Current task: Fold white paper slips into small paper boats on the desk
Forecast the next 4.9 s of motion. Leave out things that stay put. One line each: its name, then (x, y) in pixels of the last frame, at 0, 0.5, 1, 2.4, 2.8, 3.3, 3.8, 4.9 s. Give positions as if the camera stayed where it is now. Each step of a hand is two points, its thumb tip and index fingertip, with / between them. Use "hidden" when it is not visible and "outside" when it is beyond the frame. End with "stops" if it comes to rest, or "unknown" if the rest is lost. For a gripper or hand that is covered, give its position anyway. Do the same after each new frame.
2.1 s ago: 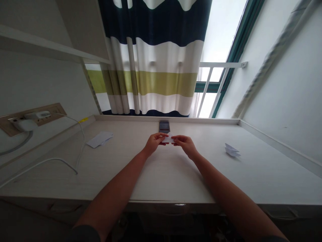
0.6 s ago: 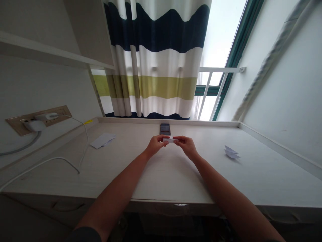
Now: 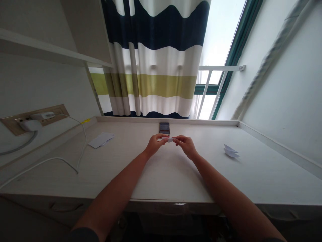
left hand: (169, 139)/(169, 137) (168, 139)/(169, 139) (169, 140)/(170, 141) (168, 139)/(168, 139) (168, 141)/(168, 140) (172, 144)/(170, 142) (173, 145)/(172, 142) (174, 146)/(172, 140)

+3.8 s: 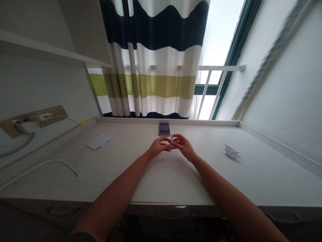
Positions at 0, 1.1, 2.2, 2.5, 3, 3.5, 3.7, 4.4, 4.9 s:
left hand: (173, 146)/(172, 143) (174, 147)/(172, 141) (169, 142)/(170, 139) (168, 141)/(170, 139) (168, 142)/(171, 138) (171, 142)/(168, 140) (171, 142)/(169, 140) (170, 140)/(169, 140) (169, 139)/(168, 139)

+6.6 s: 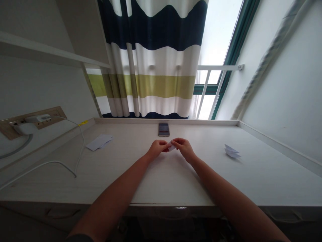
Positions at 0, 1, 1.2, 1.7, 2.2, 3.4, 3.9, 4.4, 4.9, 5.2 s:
small folded white paper: (171, 147) (169, 140) (169, 141) (168, 142) (169, 141) (169, 144) stops
left hand: (172, 145)/(171, 147) (171, 143)/(170, 142) (172, 144)/(171, 143) (170, 146)/(170, 143) (170, 145)/(168, 141) (168, 140)/(168, 138) (170, 141)/(169, 142) stops

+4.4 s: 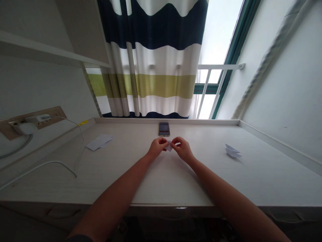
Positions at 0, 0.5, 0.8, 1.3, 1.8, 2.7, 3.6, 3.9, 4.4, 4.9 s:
left hand: (171, 143)/(168, 143) (170, 142)/(168, 142) (171, 142)/(170, 143) (169, 141)/(168, 141) (170, 142)/(170, 143) (171, 143)/(171, 139) stops

